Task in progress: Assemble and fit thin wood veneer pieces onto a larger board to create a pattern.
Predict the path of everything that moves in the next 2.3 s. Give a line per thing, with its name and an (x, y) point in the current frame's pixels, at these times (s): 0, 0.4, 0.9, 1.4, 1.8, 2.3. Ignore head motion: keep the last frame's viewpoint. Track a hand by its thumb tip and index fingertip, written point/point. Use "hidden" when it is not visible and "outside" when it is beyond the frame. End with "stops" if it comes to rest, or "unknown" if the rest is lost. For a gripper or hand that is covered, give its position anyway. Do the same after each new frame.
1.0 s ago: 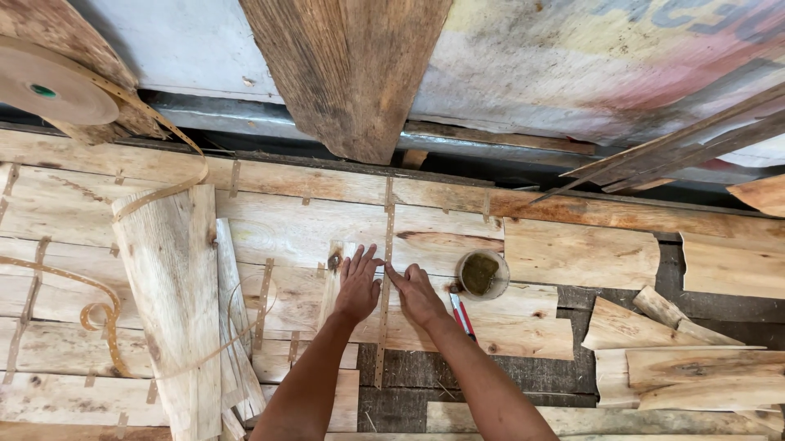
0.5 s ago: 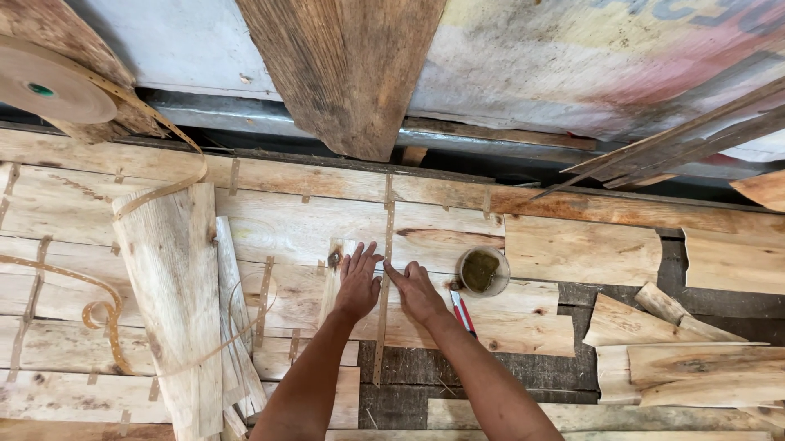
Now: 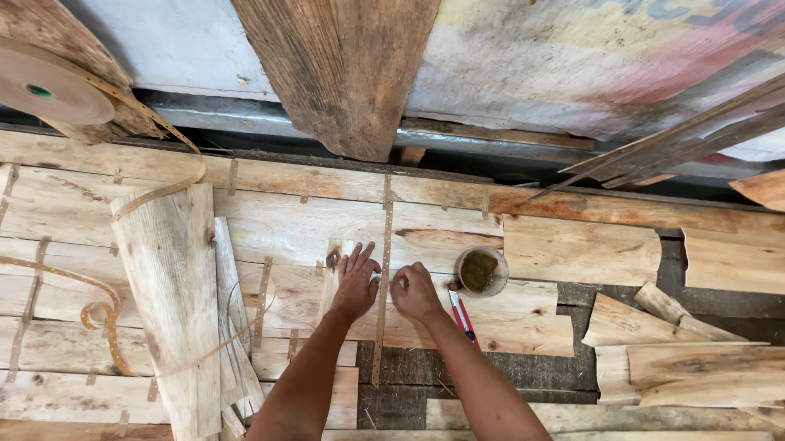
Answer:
right hand: (395, 281)/(397, 280) (390, 273)/(398, 279) (375, 268)/(397, 276) (374, 274)/(397, 276) (377, 271)/(399, 276) (375, 282)/(398, 274)

